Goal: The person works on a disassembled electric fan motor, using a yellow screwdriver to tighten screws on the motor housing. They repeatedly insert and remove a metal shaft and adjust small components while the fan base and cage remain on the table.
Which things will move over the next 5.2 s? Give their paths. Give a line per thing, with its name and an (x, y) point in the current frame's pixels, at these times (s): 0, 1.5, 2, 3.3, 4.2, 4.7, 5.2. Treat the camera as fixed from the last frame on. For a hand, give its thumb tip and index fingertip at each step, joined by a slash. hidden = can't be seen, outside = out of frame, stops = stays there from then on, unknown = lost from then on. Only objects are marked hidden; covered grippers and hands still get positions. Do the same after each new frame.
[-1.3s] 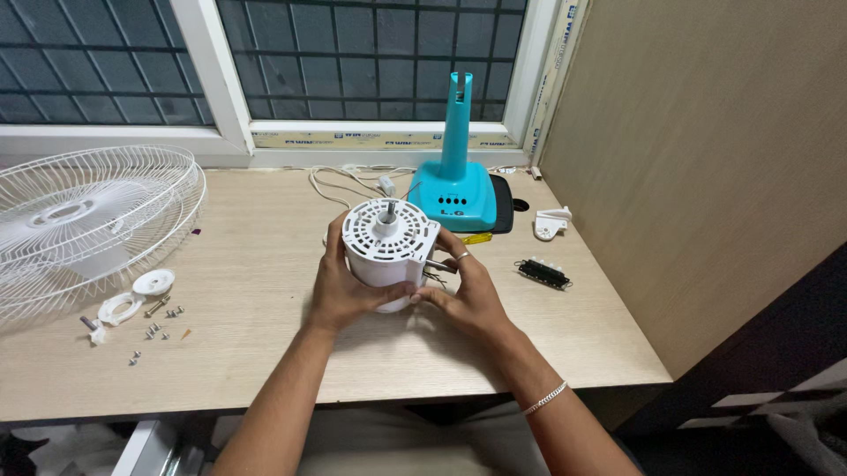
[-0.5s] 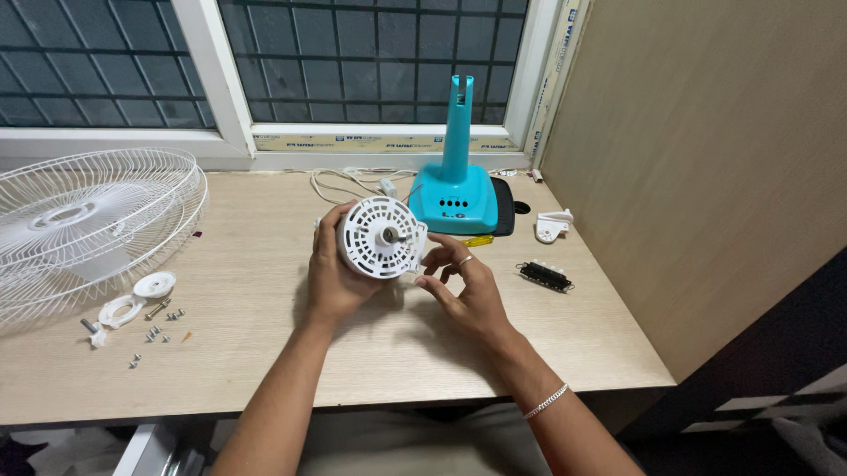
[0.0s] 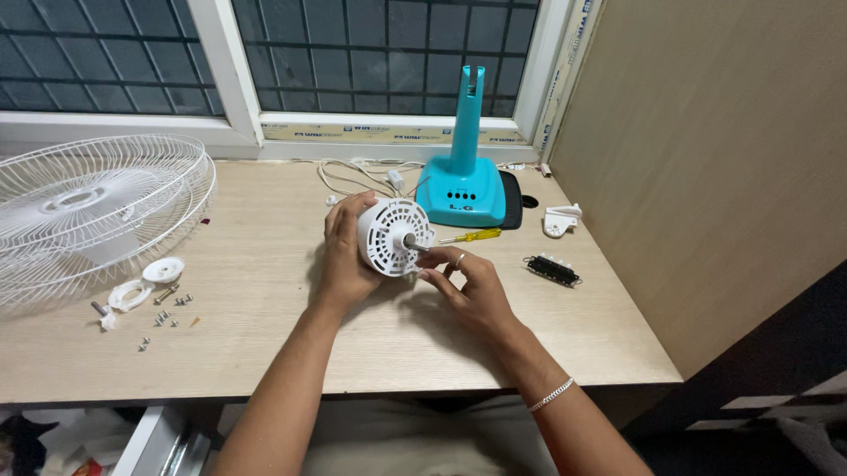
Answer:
white fan motor housing: (390, 237) (380, 230) (374, 228) (374, 228) (382, 229) (377, 229) (374, 230)
left hand: (405, 265)/(373, 198) (345, 252)/(356, 232) (228, 259)/(228, 247) (336, 260)/(333, 246) (417, 262)/(417, 280) (409, 268)/(410, 283) (403, 264)/(398, 291)
right hand: (421, 276)/(420, 254) (413, 280)/(405, 271) (319, 313)/(312, 307) (353, 283)/(347, 261) (452, 232)/(451, 224) (426, 255)/(420, 244) (414, 266)/(407, 256)

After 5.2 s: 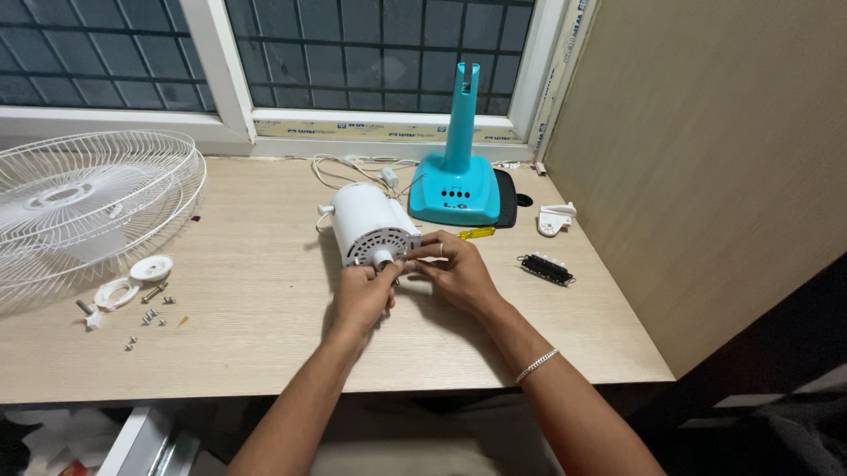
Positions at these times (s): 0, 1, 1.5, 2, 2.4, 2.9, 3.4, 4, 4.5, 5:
white fan motor housing: (372, 229) (385, 229) (386, 229) (388, 230) (387, 231) (384, 233) (383, 233) (384, 233) (387, 236) (402, 249)
small metal screw: hidden (414, 254) (418, 247) (421, 245) (419, 244) (416, 249) (419, 244) (424, 245) (426, 243) (433, 215)
left hand: (401, 264)/(396, 291) (403, 266)/(405, 286) (406, 268)/(410, 291) (409, 276)/(409, 303) (397, 259)/(399, 289) (381, 270)/(391, 281) (389, 265)/(401, 282) (408, 293)/(398, 288) (406, 272)/(408, 270) (410, 218)/(414, 211)
right hand: (412, 266)/(405, 256) (417, 256)/(419, 253) (420, 249)/(425, 249) (424, 248)/(430, 246) (421, 251)/(425, 250) (416, 255)/(421, 252) (425, 246)/(426, 249) (427, 250)/(429, 248) (429, 248)/(430, 243) (440, 215)/(441, 215)

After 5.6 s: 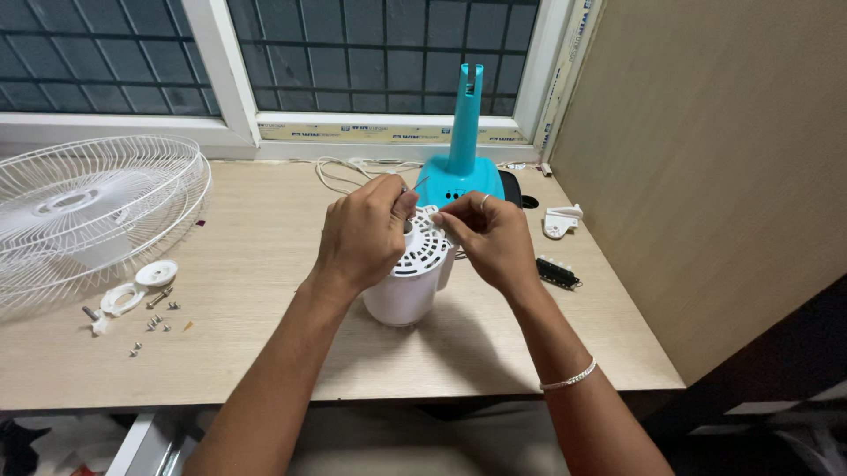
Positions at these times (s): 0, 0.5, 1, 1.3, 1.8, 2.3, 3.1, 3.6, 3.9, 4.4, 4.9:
white fan motor housing: (406, 267) (411, 267) (415, 273) (418, 284) (421, 286) (422, 285) (428, 291) (420, 283) (415, 280) (424, 284) (424, 290)
small metal screw: (434, 216) (448, 198) (451, 237) (456, 252) (457, 256) (451, 262) (499, 239) (480, 233) hidden hidden hidden
left hand: (411, 191)/(403, 211) (412, 195)/(401, 217) (415, 237)/(405, 250) (414, 258)/(409, 256) (415, 265)/(412, 257) (425, 263)/(414, 262) (433, 263)/(424, 264) (421, 220)/(405, 236) (439, 228)/(410, 223) (423, 224)/(416, 234) (409, 216)/(406, 239)
right hand: (438, 216)/(441, 215) (456, 204)/(450, 195) (459, 242)/(452, 234) (468, 253)/(461, 240) (468, 258)/(461, 246) (461, 272)/(453, 251) (500, 241)/(499, 241) (496, 230)/(494, 229) (510, 237)/(506, 233) (472, 253)/(467, 282) (470, 256)/(470, 277)

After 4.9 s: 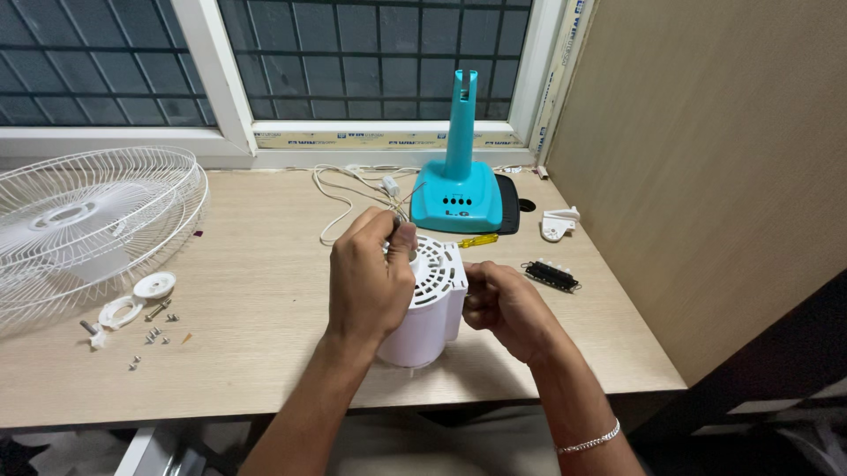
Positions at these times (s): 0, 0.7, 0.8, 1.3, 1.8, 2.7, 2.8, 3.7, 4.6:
white fan motor housing: (423, 297) (411, 269) (401, 264) (386, 274) (387, 267) (387, 269) (384, 268) (381, 273) (385, 277)
left hand: (407, 223)/(404, 247) (391, 256)/(394, 261) (378, 256)/(383, 261) (378, 270)/(379, 282) (375, 264)/(378, 276) (367, 259)/(372, 272) (365, 258)/(371, 273) (363, 265)/(371, 270) (370, 241)/(380, 263)
right hand: (469, 262)/(469, 284) (470, 243)/(479, 283) (479, 251)/(459, 274) (460, 273)/(463, 269) (456, 266)/(457, 288) (445, 248)/(438, 266) (443, 248)/(439, 269) (438, 280)/(423, 280) (439, 278)/(424, 278)

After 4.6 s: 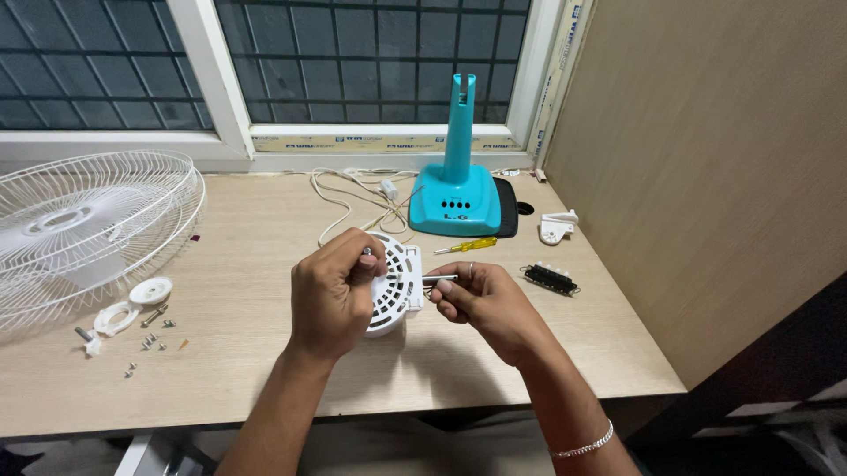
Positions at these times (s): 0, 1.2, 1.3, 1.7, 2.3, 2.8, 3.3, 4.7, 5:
small metal screw: hidden hidden hidden hidden (469, 253) (422, 269) (421, 266) hidden hidden
left hand: (366, 248)/(376, 269) (361, 259)/(376, 269) (361, 261)/(376, 269) (361, 259)/(376, 274) (362, 265)/(377, 275) (372, 264)/(385, 274) (370, 268)/(383, 275) (376, 274)/(388, 279) (374, 275)/(386, 280)
right hand: (436, 284)/(421, 284) (439, 279)/(422, 286) (439, 279)/(423, 287) (439, 283)/(423, 290) (474, 250)/(469, 254) (435, 269)/(419, 260) (430, 266)/(420, 258) (400, 299)/(404, 289) (411, 285)/(408, 268)

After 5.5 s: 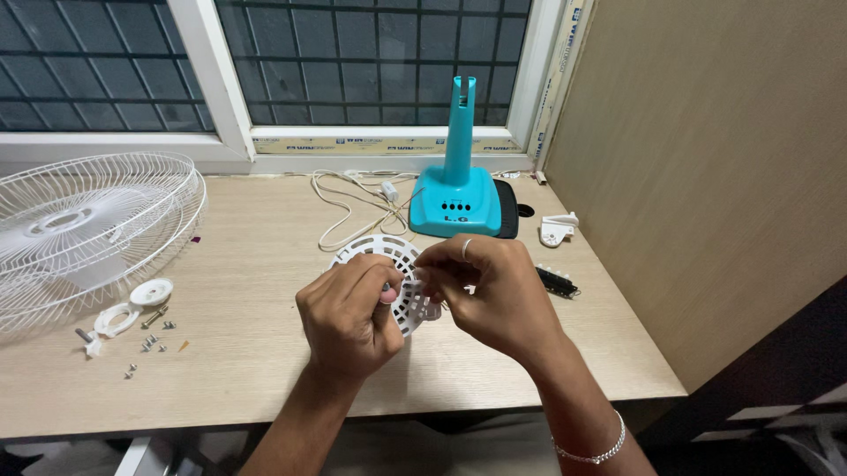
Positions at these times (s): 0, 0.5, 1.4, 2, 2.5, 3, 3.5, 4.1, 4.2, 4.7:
white fan motor housing: (389, 280) (393, 286) (396, 289) (397, 291) (397, 292) (395, 289) (390, 286) (387, 281) (387, 282) (377, 268)
small metal screw: (414, 272) (409, 270) (402, 287) (408, 282) hidden hidden hidden hidden hidden hidden
left hand: (377, 277)/(391, 287) (372, 264)/(389, 273) (377, 268)/(392, 275) (384, 263)/(397, 278) (385, 268)/(397, 277) (378, 270)/(395, 273) (369, 266)/(383, 267) (370, 273)/(383, 274) (376, 277)/(385, 278) (385, 323)/(395, 306)
right hand: (423, 275)/(417, 265) (414, 273)/(417, 271) (407, 287)/(410, 274) (410, 283)/(416, 280) (417, 290)/(416, 286) (422, 280)/(418, 277) (407, 280)/(406, 274) (413, 282)/(398, 264) (407, 284)/(402, 270) (411, 296)/(404, 279)

